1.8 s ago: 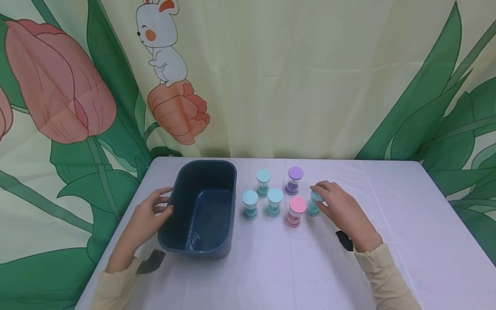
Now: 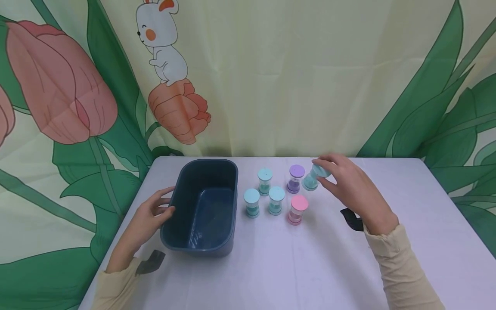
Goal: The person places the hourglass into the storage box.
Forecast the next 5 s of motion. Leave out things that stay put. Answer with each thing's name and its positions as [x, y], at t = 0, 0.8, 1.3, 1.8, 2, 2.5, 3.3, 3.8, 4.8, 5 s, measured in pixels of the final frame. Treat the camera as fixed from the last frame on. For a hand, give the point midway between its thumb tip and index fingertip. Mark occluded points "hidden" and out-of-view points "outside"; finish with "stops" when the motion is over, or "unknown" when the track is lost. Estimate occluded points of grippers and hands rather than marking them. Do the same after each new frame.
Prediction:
teal hourglass: [315, 177] [297, 169] [280, 168] [265, 167] [258, 167] [248, 167] [228, 166] [215, 170] [203, 177] [203, 179]
right hand: [320, 173] [302, 164] [282, 163] [266, 162] [260, 162] [248, 161] [226, 160] [212, 163] [197, 169] [196, 171]

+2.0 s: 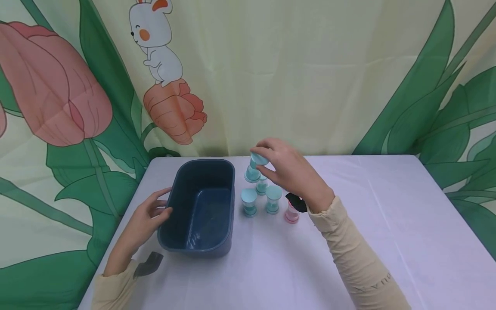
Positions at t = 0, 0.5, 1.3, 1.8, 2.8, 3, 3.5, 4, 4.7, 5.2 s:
teal hourglass: [255, 167] [245, 166] [224, 166] [211, 170] [200, 178] [199, 179] [202, 186] stops
right hand: [256, 162] [245, 161] [223, 160] [208, 163] [193, 170] [193, 171] [194, 178] [195, 184] [195, 180] [213, 172]

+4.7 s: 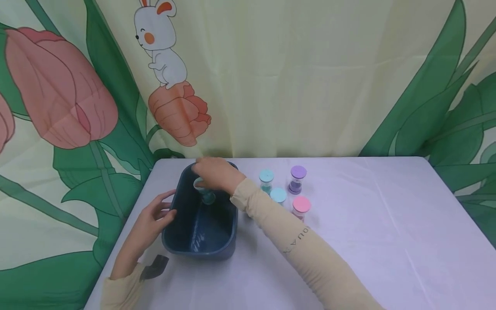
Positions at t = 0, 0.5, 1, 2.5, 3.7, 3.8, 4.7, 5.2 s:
purple hourglass: [297, 180] [297, 180] [297, 180] [297, 180] [298, 180] [297, 179] [289, 165] [282, 159]
right hand: [199, 182] [216, 174] [240, 170] [290, 169] [296, 176] [296, 174] [288, 160] [281, 155]

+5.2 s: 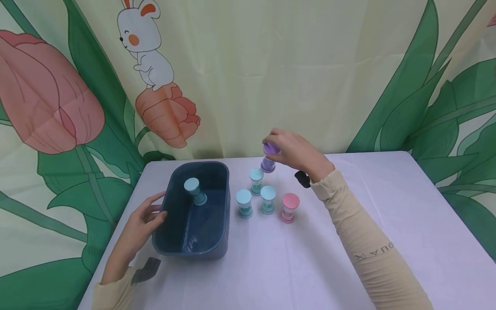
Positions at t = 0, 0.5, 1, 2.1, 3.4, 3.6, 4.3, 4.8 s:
purple hourglass: [269, 158] [258, 159] [246, 158] [225, 160] [215, 172] [214, 174] [216, 183] [215, 188]
right hand: [269, 154] [257, 154] [245, 153] [222, 155] [211, 167] [210, 169] [211, 179] [210, 185]

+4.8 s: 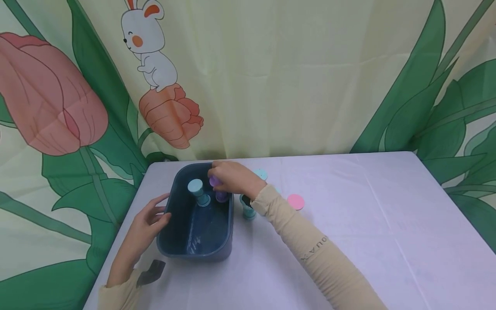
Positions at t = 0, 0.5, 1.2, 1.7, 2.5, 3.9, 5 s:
right hand: [214, 186] [213, 188] [213, 187] [213, 184] [223, 185] [256, 187] [288, 195]

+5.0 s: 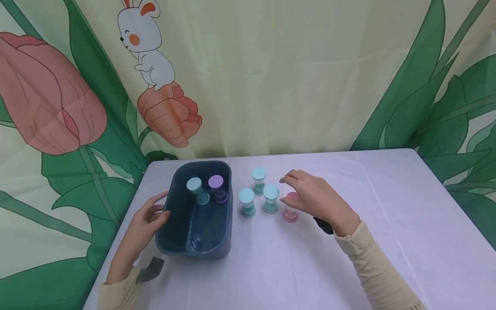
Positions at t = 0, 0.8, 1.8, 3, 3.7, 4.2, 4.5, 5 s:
pink hourglass: [291, 208] [292, 208] [288, 203] [284, 198] [272, 190] [253, 186] [243, 184] [226, 182]
right hand: [285, 193] [292, 202] [291, 198] [288, 187] [277, 182] [260, 177] [249, 175] [232, 174]

